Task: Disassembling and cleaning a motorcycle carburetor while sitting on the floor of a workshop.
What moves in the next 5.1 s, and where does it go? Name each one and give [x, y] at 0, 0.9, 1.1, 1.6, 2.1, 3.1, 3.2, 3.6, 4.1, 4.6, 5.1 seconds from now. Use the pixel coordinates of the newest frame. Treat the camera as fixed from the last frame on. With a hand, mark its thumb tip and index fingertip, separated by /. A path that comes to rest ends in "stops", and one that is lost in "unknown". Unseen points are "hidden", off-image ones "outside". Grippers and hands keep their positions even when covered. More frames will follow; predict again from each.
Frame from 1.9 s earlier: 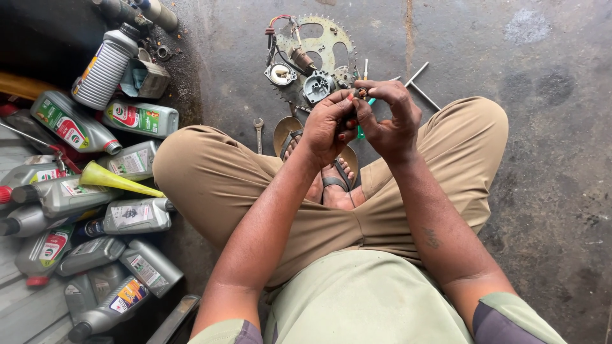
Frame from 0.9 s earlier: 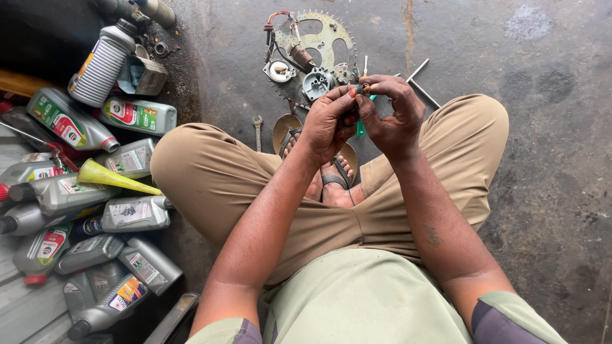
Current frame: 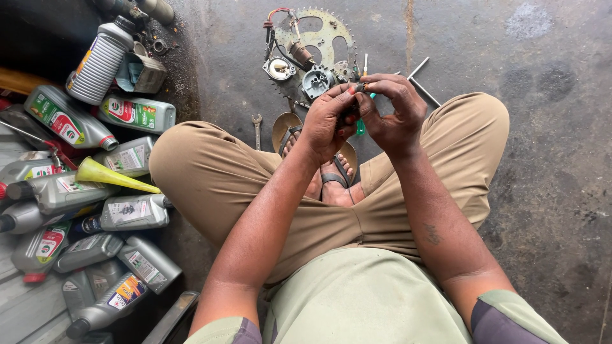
left hand: [351, 88]/[360, 87] [349, 87]/[360, 87] [348, 88]/[359, 90] [351, 90]/[359, 90] [347, 86]/[358, 86] [348, 86]/[346, 72] [350, 88]/[348, 71] [347, 88]/[343, 73] [344, 81]/[355, 75] [348, 86]/[358, 86] [347, 87]/[357, 88]
right hand: [360, 94]/[370, 87] [361, 94]/[378, 84] [361, 95]/[378, 84] [362, 92]/[380, 79] [361, 93]/[365, 88] [339, 129]/[362, 137] [339, 130]/[361, 136] [367, 105]/[372, 103] [364, 96]/[369, 85] [359, 96]/[367, 85] [357, 97]/[365, 86]

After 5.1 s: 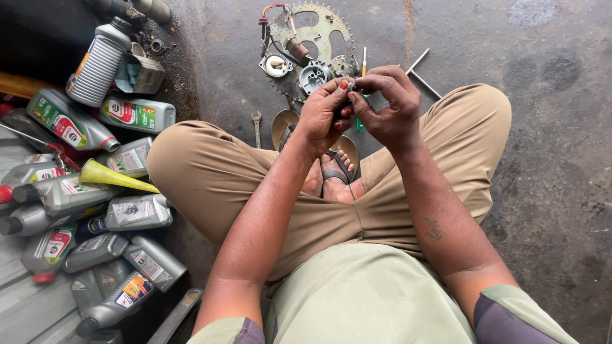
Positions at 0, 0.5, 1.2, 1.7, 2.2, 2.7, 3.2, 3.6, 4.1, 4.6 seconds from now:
left hand: [343, 82]/[353, 83] [346, 83]/[355, 81] [349, 86]/[357, 86] [348, 87]/[355, 81] [346, 85]/[355, 80] [343, 83]/[358, 72] [340, 82]/[348, 68] [345, 83]/[346, 67] [338, 83]/[345, 73] [336, 77]/[349, 69]
right hand: [352, 92]/[360, 81] [356, 91]/[365, 81] [362, 90]/[382, 75] [360, 91]/[372, 82] [358, 89]/[366, 85] [357, 90]/[360, 88] [331, 122]/[357, 130] [329, 130]/[345, 126] [369, 78]/[376, 61] [354, 87]/[359, 74]

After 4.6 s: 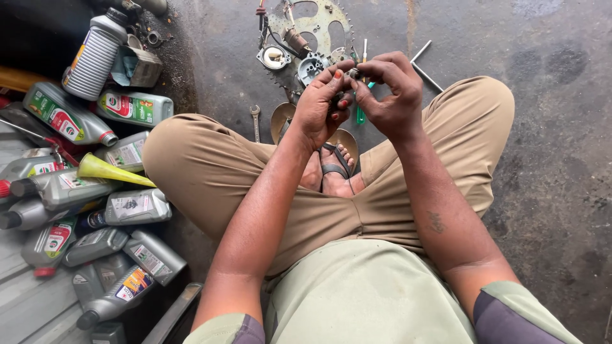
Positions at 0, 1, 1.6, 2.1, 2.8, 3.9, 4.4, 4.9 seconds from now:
metal throttle slide with needle: [352, 74] [355, 75] [381, 62] [392, 55] [389, 53] [388, 54] [390, 53] [364, 69]
round carburetor top cap: hidden hidden [337, 95] [351, 81] [348, 73] [358, 78] [347, 81] [338, 83]
left hand: [338, 71]/[351, 62] [341, 70]/[349, 75] [328, 72]/[347, 67] [349, 82]/[353, 65] [347, 76]/[346, 62] [363, 85]/[355, 58] [358, 77]/[349, 62] [321, 70]/[338, 72]
right hand: [357, 81]/[361, 67] [360, 81]/[363, 70] [387, 69]/[386, 53] [399, 58]/[395, 39] [394, 57]/[396, 42] [395, 56]/[394, 42] [396, 58]/[395, 44] [369, 71]/[363, 58]

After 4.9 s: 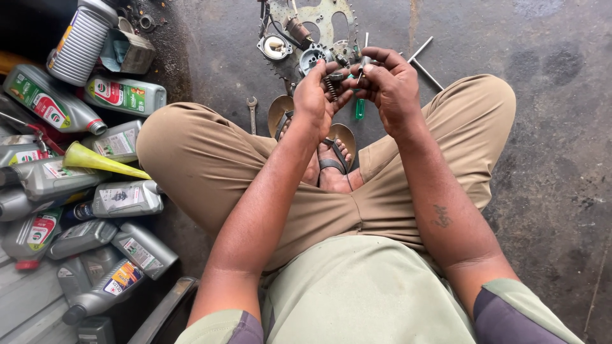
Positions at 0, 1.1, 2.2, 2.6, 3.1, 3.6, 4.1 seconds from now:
metal throttle slide with needle: [364, 63] [366, 68] hidden hidden [349, 71] hidden hidden
round carburetor top cap: [337, 76] hidden [331, 68] hidden hidden hidden [248, 54]
left hand: [319, 63]/[337, 65] [353, 65]/[351, 60] [351, 65]/[345, 55] [346, 61]/[343, 54] [341, 59]/[339, 56] [359, 66]/[354, 54] [234, 54]/[236, 37]
right hand: [370, 65]/[364, 51] [355, 72]/[361, 46] [365, 67]/[358, 61] [370, 66]/[361, 58] [356, 71]/[353, 68] [374, 63]/[364, 57] [372, 70]/[366, 63]

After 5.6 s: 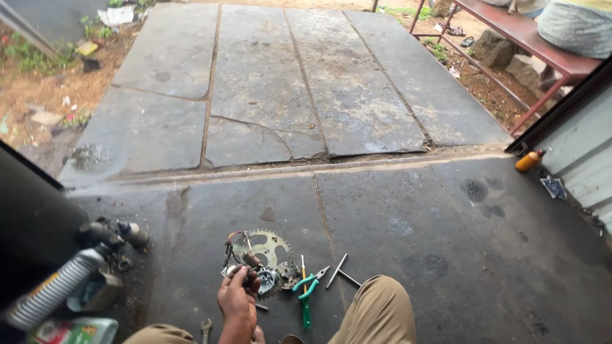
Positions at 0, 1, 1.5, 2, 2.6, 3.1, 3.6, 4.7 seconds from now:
round carburetor top cap: [251, 278] [251, 276] [252, 279] [247, 279] [237, 274] [246, 253] [270, 247] [259, 242]
small coil spring: hidden hidden hidden hidden hidden hidden [260, 258] [246, 250]
left hand: [243, 270]/[241, 267] [244, 266]/[243, 264] [249, 267]/[248, 265] [243, 269]/[241, 266] [228, 265]/[227, 260] [242, 239]/[243, 239] [253, 239]/[268, 240] [261, 243]/[259, 237]
right hand: [401, 287]/[379, 290] [545, 276]/[523, 284] unknown

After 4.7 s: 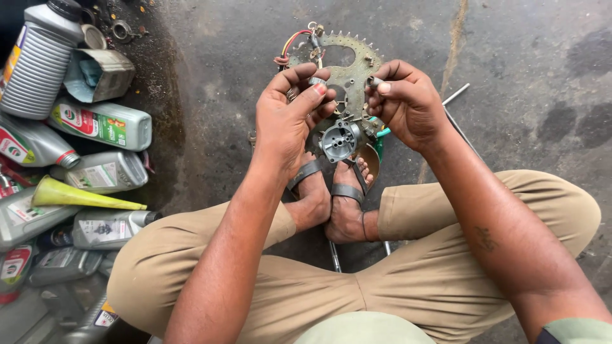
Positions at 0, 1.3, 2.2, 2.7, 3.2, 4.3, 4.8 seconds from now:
metal throttle slide with needle: [375, 83] [364, 69] stops
round carburetor top cap: [317, 85] [316, 91] [362, 97] [364, 94] stops
small coil spring: [293, 94] [304, 112] [307, 75] [340, 95] hidden [378, 53] [378, 53]
left hand: [319, 87]/[315, 69] [298, 81]/[312, 71] [317, 86]/[307, 67] [343, 102]/[338, 78] [330, 90]/[329, 70] [333, 90]/[332, 70] [331, 76]/[323, 72]
right hand: [382, 86]/[378, 76] [357, 82]/[358, 63] [360, 105]/[361, 91] [356, 100]/[358, 87] [390, 67]/[390, 62] [409, 37]/[422, 64] unknown

